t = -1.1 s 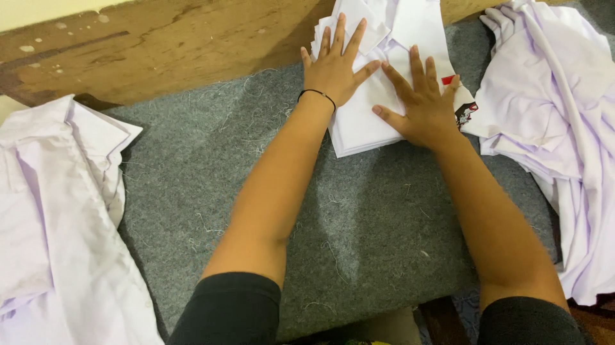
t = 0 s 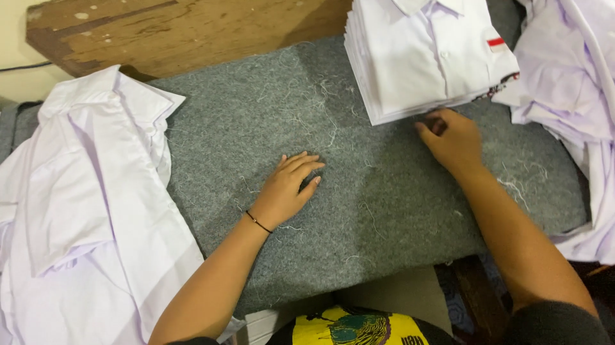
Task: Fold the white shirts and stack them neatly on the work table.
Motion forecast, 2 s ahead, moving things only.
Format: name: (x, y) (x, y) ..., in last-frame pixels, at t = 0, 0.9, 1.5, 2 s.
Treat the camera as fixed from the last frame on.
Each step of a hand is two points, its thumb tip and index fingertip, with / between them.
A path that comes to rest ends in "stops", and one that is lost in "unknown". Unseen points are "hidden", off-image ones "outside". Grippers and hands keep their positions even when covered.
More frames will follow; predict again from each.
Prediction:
unfolded white shirt: (96, 216) (96, 216) (96, 216) (116, 236)
left hand: (318, 179)/(323, 165) (306, 212)/(312, 199) (97, 191)/(83, 172) (66, 188)/(66, 191)
right hand: (418, 128)/(428, 120) (322, 202)/(317, 195) (157, 190)/(161, 188) (131, 158)/(142, 155)

